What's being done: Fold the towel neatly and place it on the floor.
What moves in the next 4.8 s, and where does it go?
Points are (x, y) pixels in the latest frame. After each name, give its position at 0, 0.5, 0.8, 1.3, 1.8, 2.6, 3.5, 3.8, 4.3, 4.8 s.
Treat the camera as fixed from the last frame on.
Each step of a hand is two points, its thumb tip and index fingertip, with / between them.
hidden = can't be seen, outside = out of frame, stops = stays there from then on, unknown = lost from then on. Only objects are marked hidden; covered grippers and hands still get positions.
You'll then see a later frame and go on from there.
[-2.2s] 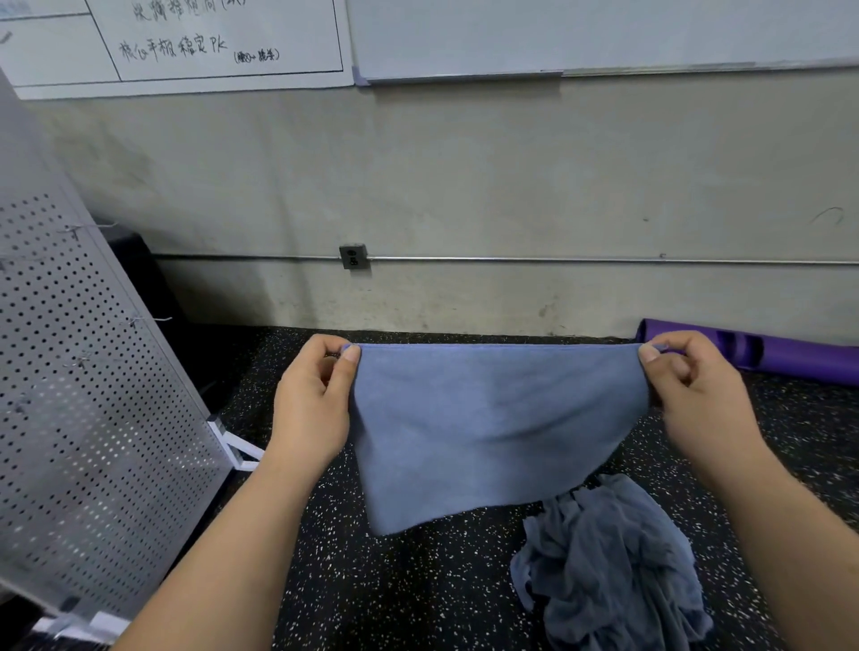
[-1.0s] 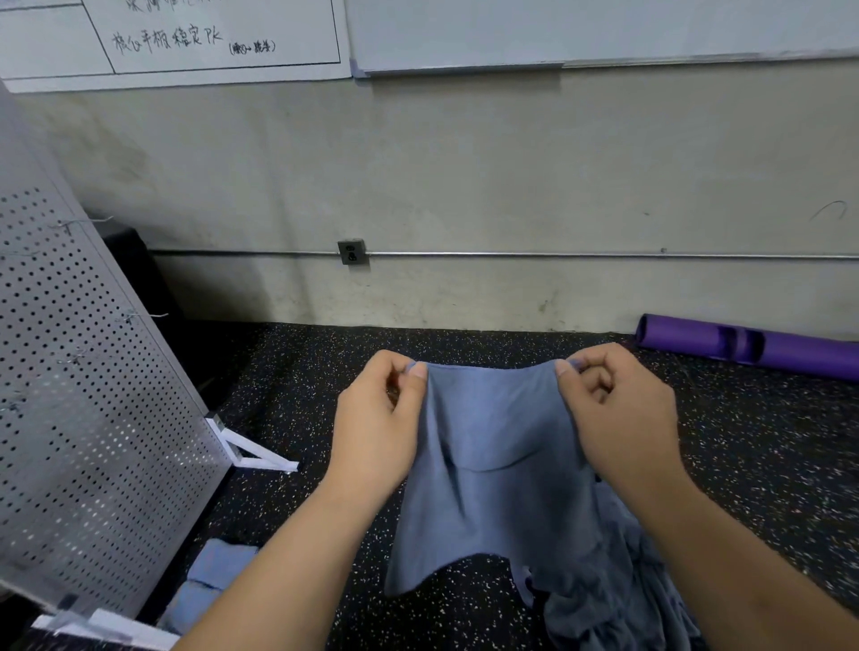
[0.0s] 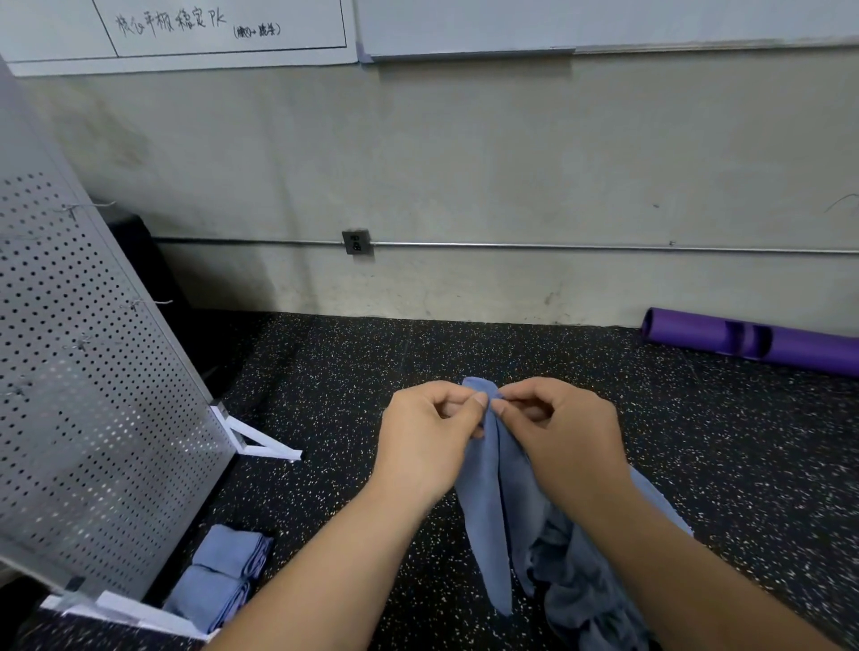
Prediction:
blue towel: (497, 486) (491, 487) (497, 483) (503, 481) (458, 430) (411, 424) (409, 415) (410, 413) (408, 409) (416, 401)
left hand: (479, 396)/(485, 406) (478, 398)/(487, 406) (471, 408)/(498, 403) (498, 406)/(501, 388) (398, 339)/(403, 330) (302, 307)/(310, 300) (278, 323)/(289, 324) (280, 325)/(289, 325) (279, 326)/(290, 327) (289, 326)/(295, 329)
right hand: (499, 406)/(497, 400) (496, 408)/(494, 396) (497, 412)/(500, 389) (498, 410)/(508, 391) (504, 439)/(520, 410) (506, 467)/(507, 468) (534, 410)/(532, 422) (538, 405)/(535, 422) (532, 419)/(535, 413) (555, 395)/(545, 372)

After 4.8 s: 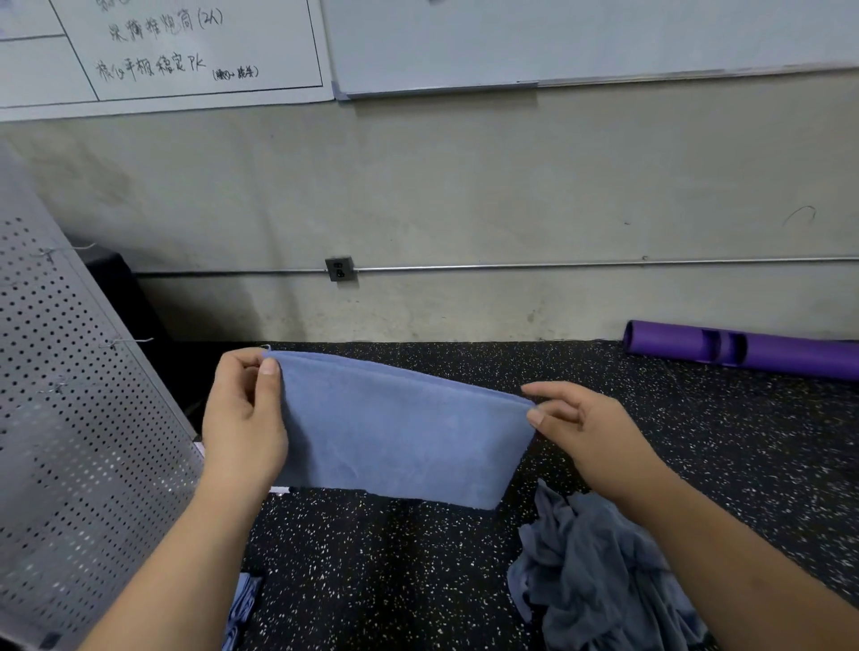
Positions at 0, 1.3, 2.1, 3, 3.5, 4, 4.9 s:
blue towel: (396, 430) (441, 420) (454, 438) (465, 424) (467, 458) (452, 451) (441, 445)
left hand: (268, 362)/(274, 364) (308, 371)/(317, 375) (335, 383)/(337, 362) (324, 375)/(333, 366) (338, 374)/(346, 365) (342, 386)/(346, 378) (325, 407)/(344, 378)
right hand: (531, 416)/(521, 393) (560, 402)/(556, 375) (579, 407)/(577, 390) (587, 429)/(580, 402) (582, 400)/(569, 380) (570, 442)/(559, 389) (546, 426)/(547, 401)

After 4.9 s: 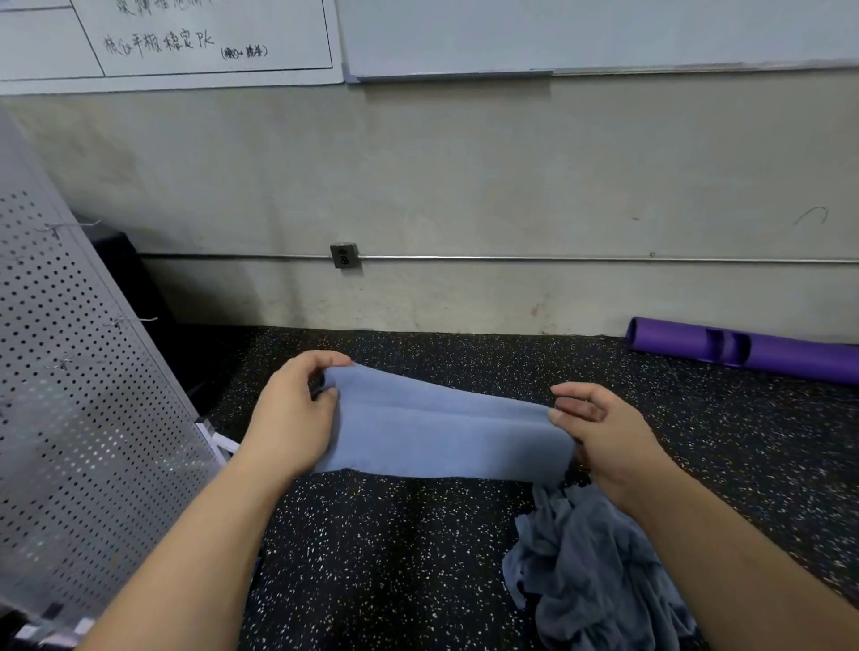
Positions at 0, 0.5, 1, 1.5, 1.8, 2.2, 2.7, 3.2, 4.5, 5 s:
blue towel: (443, 432) (429, 403) (428, 374) (441, 394) (461, 403) (474, 413) (499, 405) (494, 398) (485, 400) (486, 404)
left hand: (329, 390)/(349, 363) (362, 349)/(364, 317) (391, 319)/(388, 274) (349, 367)/(346, 318) (356, 396)/(364, 343) (360, 429)/(377, 368) (398, 456)/(399, 408) (379, 407)/(388, 363) (381, 369)/(378, 353) (384, 440)/(399, 391)
right hand: (549, 417)/(550, 392) (525, 441)/(527, 412) (498, 419)/(489, 427) (533, 397)/(526, 368) (558, 399)/(558, 350) (568, 400)/(569, 346) (585, 375)/(588, 318) (593, 390)/(594, 344) (588, 373)/(580, 372) (588, 363)/(585, 333)

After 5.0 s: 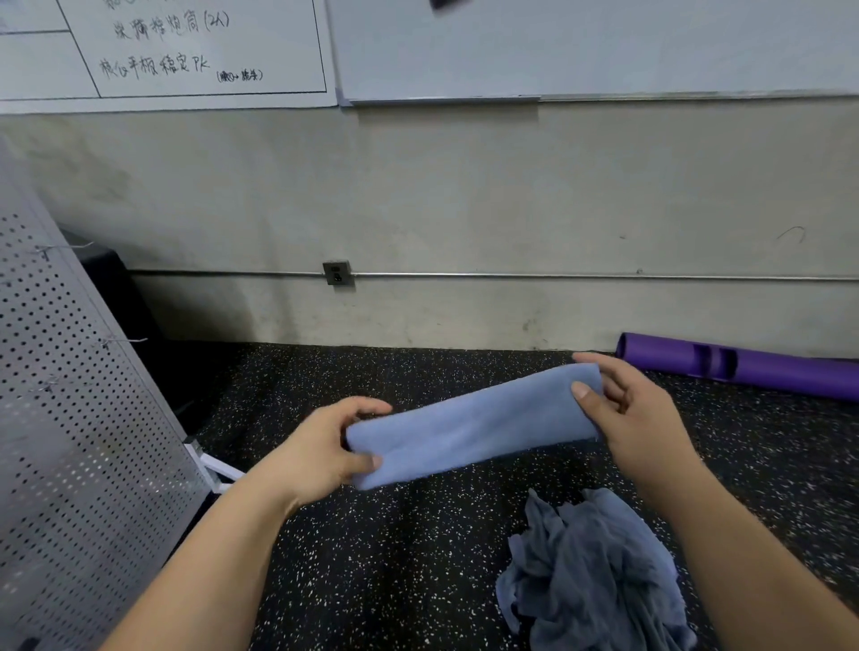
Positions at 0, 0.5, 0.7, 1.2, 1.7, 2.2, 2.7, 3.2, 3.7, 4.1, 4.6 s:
blue towel: (476, 427) (501, 478) (495, 485) (489, 462) (470, 482) (469, 473) (476, 475) (483, 468) (456, 432) (401, 439) (299, 472)
left hand: (375, 464)/(390, 413) (482, 471)/(486, 439) (480, 450)/(487, 431) (471, 431)/(463, 415) (441, 409)/(404, 375) (459, 465)/(456, 400) (457, 460)/(452, 412) (467, 456)/(459, 437) (448, 422)/(430, 399) (401, 451)/(377, 403) (294, 488)/(278, 442)
right hand: (576, 386)/(573, 356) (487, 411)/(490, 363) (489, 405)/(497, 358) (504, 398)/(513, 362) (478, 437)/(474, 390) (484, 464)/(480, 400) (493, 450)/(480, 399) (503, 412)/(483, 413) (469, 439)/(483, 387) (435, 433)/(428, 396) (315, 479)/(306, 444)

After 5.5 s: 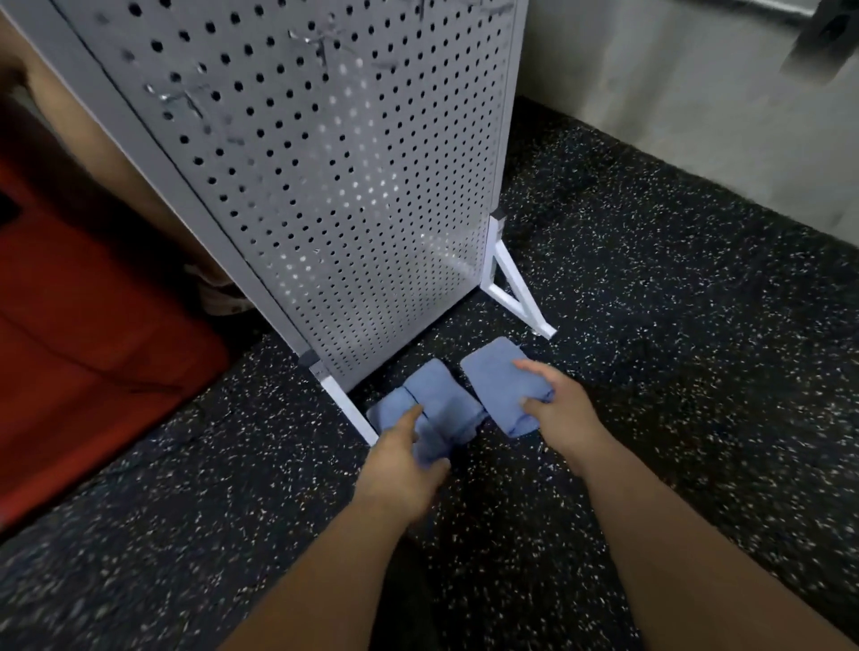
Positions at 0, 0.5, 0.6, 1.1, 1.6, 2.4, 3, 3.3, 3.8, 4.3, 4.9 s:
blue towel: (506, 384) (479, 373) stops
left hand: (447, 459)/(417, 402) (454, 455)/(428, 401) (455, 460)/(429, 408) (490, 449)/(458, 393) (719, 567)/(675, 470) outside outside outside unknown
right hand: (525, 402)/(509, 369) (504, 382)/(495, 351) (501, 381)/(499, 353) (528, 412)/(537, 375) (769, 617)/(790, 560) outside outside outside unknown

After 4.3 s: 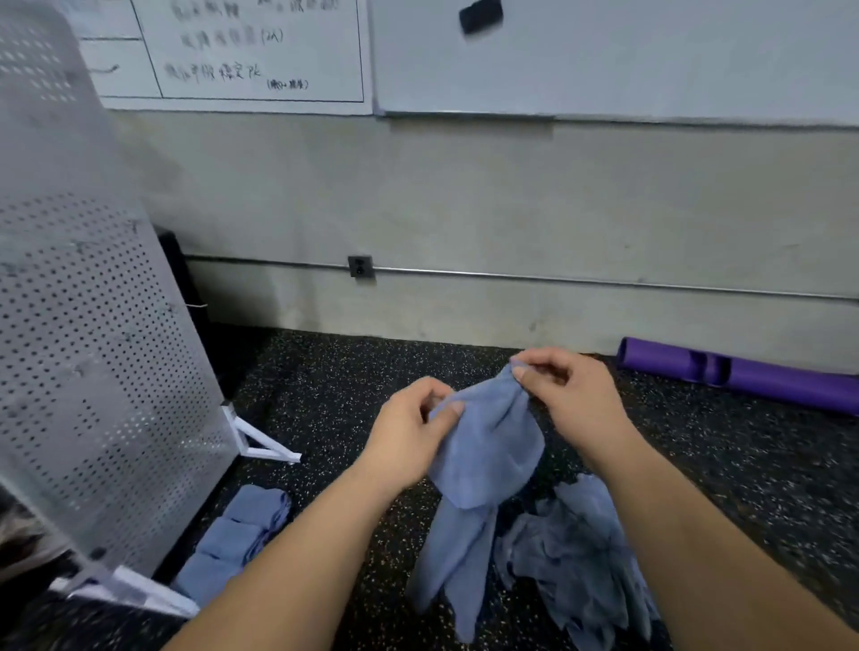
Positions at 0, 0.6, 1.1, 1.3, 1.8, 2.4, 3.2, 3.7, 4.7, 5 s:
blue towel: (481, 470) (406, 454) (469, 417) (483, 428) (480, 418) (464, 401) (474, 426) (482, 414) (441, 405) (439, 413)
left hand: (458, 406)/(457, 409) (412, 359)/(413, 365) (464, 388)/(468, 375) (477, 401)/(473, 399) (450, 402)/(444, 407) (411, 357)/(419, 359) (441, 362)/(436, 365) (470, 387)/(471, 388) (418, 352)/(426, 362) (409, 352)/(418, 359)
right hand: (520, 372)/(514, 363) (423, 412)/(424, 385) (474, 349)/(473, 348) (490, 341)/(487, 344) (555, 338)/(556, 340) (522, 360)/(507, 363) (482, 376)/(490, 394) (499, 358)/(497, 377) (454, 404)/(454, 392) (456, 402)/(463, 399)

